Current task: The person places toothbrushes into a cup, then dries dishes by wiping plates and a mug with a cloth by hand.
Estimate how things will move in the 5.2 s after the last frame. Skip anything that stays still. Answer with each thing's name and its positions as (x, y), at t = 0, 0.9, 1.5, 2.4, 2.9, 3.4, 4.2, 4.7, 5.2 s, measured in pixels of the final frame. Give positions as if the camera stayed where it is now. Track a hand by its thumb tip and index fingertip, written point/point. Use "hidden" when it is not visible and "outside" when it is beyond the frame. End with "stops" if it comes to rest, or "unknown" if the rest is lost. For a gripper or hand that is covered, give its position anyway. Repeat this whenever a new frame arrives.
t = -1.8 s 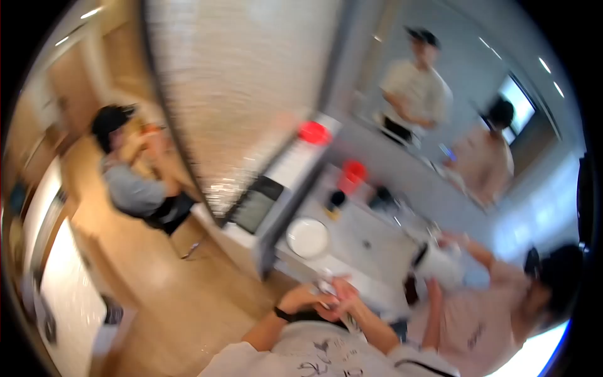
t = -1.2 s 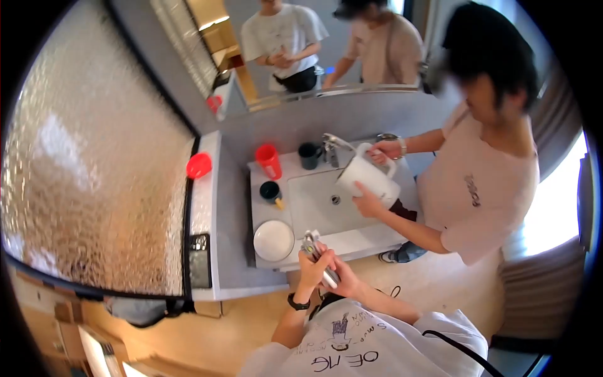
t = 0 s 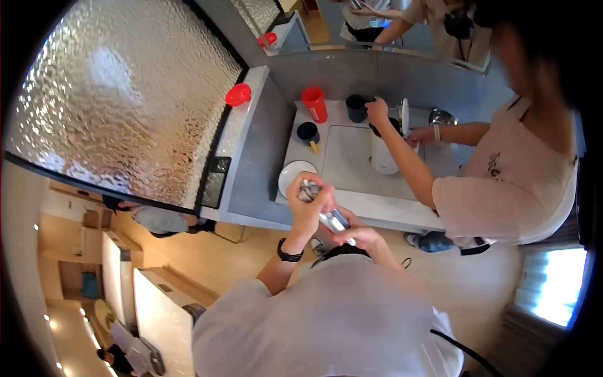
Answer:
bunch of white and gray toothbrushes: (328, 211) (303, 199) (288, 228) (321, 231) (315, 244) (362, 185) (365, 199) (338, 221) (337, 230)
left hand: (327, 189)/(317, 183) (309, 193)/(298, 185) (300, 214)/(289, 208) (327, 252)/(340, 224) (278, 263)/(320, 218) (301, 251)/(300, 243) (276, 273)/(277, 275) (322, 222)/(328, 214) (343, 205)/(338, 220)
right hand: (336, 240)/(325, 221) (317, 185)/(296, 188) (296, 207)/(284, 211) (322, 263)/(320, 247) (340, 247)/(339, 236) (353, 198)/(357, 198) (355, 203)/(358, 208) (340, 238)/(341, 230) (396, 233)/(395, 230)

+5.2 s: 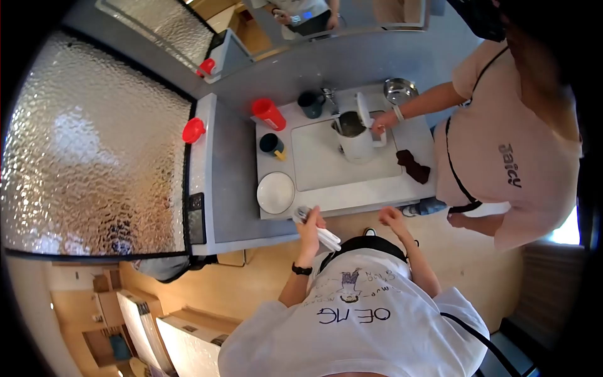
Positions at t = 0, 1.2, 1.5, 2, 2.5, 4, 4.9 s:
bunch of white and gray toothbrushes: (318, 231) (250, 92) (251, 97) (257, 106) (256, 107) (261, 106) (261, 106)
left hand: (316, 206)/(315, 221) (250, 78)/(246, 84) (254, 84)/(248, 88) (268, 104)/(257, 97) (264, 112)/(247, 98) (330, 161)/(340, 141) (304, 173)/(303, 160)
right hand: (381, 214)/(380, 211) (386, 275)/(383, 277) (385, 289)/(383, 290) (387, 292)/(384, 293) (388, 293)/(385, 293) (408, 269)/(405, 270) (376, 252)/(373, 252)

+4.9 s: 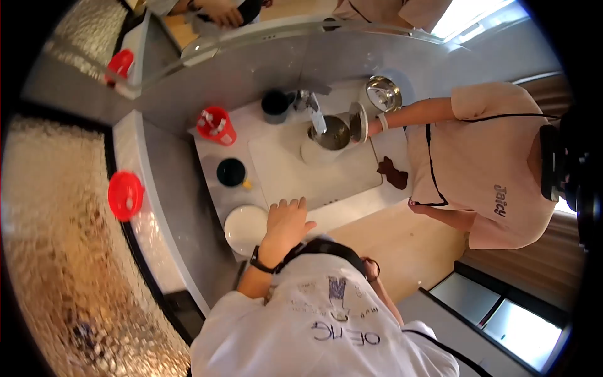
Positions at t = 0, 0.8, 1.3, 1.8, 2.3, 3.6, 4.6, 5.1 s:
white plate with dark rim: (247, 230) (247, 230) (247, 230) (247, 230) (247, 227) (237, 233) (246, 234) (278, 234)
dark brown cloth: (393, 173) (393, 173) (393, 173) (393, 173) (393, 173) (393, 173) (382, 175) (364, 172)
left hand: (311, 226)/(301, 205) (316, 215)/(309, 197) (277, 236)/(258, 230) (282, 249)/(266, 245) (278, 216)/(269, 219) (267, 232)/(259, 236) (273, 234)/(261, 222) (286, 246)/(279, 236)
right hand: (362, 260)/(358, 260) (355, 277)/(352, 277) (370, 232)/(367, 234) (368, 228)/(366, 228) (361, 262)/(361, 261) (367, 232)/(365, 233) (382, 186)/(392, 170) (375, 177)/(363, 158)

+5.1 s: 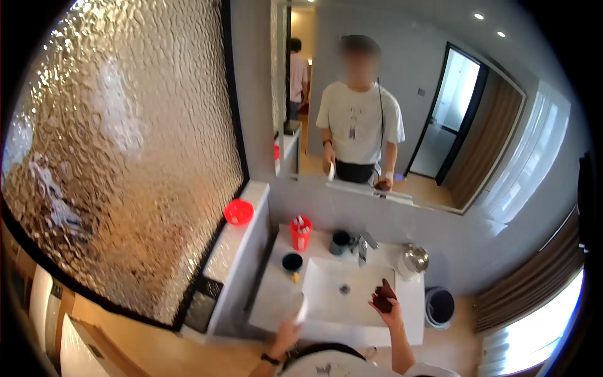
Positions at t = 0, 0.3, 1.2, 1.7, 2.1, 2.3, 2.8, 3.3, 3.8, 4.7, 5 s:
white plate with dark rim: (301, 312) (322, 322) (356, 300) (378, 311) (354, 297) (368, 291) (360, 296) (357, 342) outside outside outside
dark brown cloth: (383, 297) (368, 301) (380, 320) (409, 301) (386, 299) (393, 286) (392, 294) (370, 349) outside outside outside
left hand: (301, 324)/(299, 316) (299, 321)/(310, 315) (341, 303)/(350, 294) (371, 308)/(372, 304) (349, 301)/(345, 296) (366, 293)/(366, 289) (350, 299)/(353, 292) (353, 346)/(351, 336) outside outside outside
right hand: (389, 299)/(385, 286) (375, 294)/(367, 290) (371, 322)/(372, 320) (398, 315)/(403, 293) (375, 309)/(380, 288) (384, 293)/(393, 273) (385, 296)/(397, 277) (364, 354)/(363, 335) outside outside outside

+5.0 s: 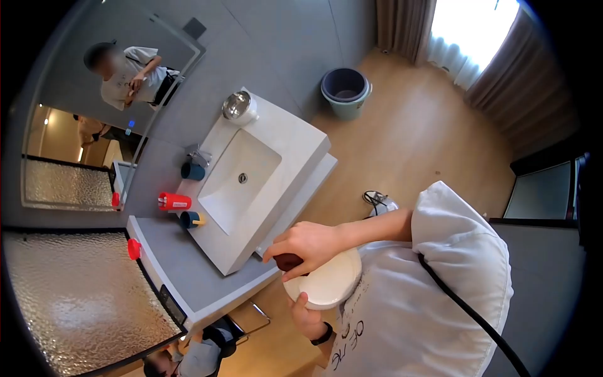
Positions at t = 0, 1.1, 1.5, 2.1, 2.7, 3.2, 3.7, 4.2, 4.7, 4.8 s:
white plate with dark rim: (323, 277) (356, 179) (321, 189) (300, 274) (323, 368) (328, 376) (313, 349) (305, 296) (303, 300) (303, 306)
dark brown cloth: (288, 261) (358, 137) (339, 193) (305, 237) outside outside (287, 346) (294, 197) (291, 197) (287, 228)
left hand: (303, 294)/(293, 275) (333, 178)/(333, 177) (315, 226)/(299, 214) (295, 314)/(289, 287) outside outside/(303, 371) (296, 346)/(283, 331) (290, 297)/(281, 278) (282, 298)/(276, 275) (284, 306)/(277, 284)
right hand: (289, 278)/(274, 259) (358, 146)/(345, 135) (345, 203)/(325, 198) (314, 264)/(289, 243) (327, 374)/outside outside (276, 336)/(260, 343) (292, 174)/(293, 190) (267, 186)/(262, 212) (277, 204)/(254, 231)

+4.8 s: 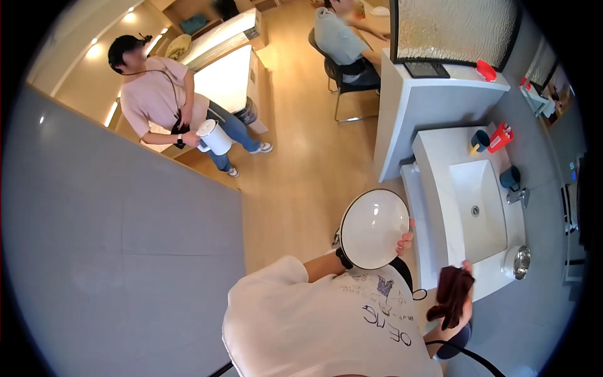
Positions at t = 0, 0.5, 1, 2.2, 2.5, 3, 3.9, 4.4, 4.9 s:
white plate with dark rim: (375, 229) (374, 203) (392, 216) (482, 271) (490, 252) (493, 230) (489, 242) (477, 243) (478, 254)
dark brown cloth: (451, 295) (439, 268) (428, 345) (392, 336) (459, 343) (479, 314) (458, 319) (490, 267) (490, 285)
left hand: (388, 212)/(412, 226) (394, 195)/(408, 209) (413, 219)/(420, 231) (482, 286)/(478, 301) (492, 267)/(488, 285) (495, 248)/(493, 266) (494, 256)/(490, 276) (489, 245)/(487, 259) (497, 241)/(496, 252)
right hand: (471, 311)/(470, 263) (448, 278)/(450, 269) (436, 347)/(438, 344) (390, 338)/(392, 336) (446, 353)/(457, 346) (468, 331)/(481, 314) (463, 313)/(461, 310) (484, 260)/(483, 259) (488, 263)/(496, 271)

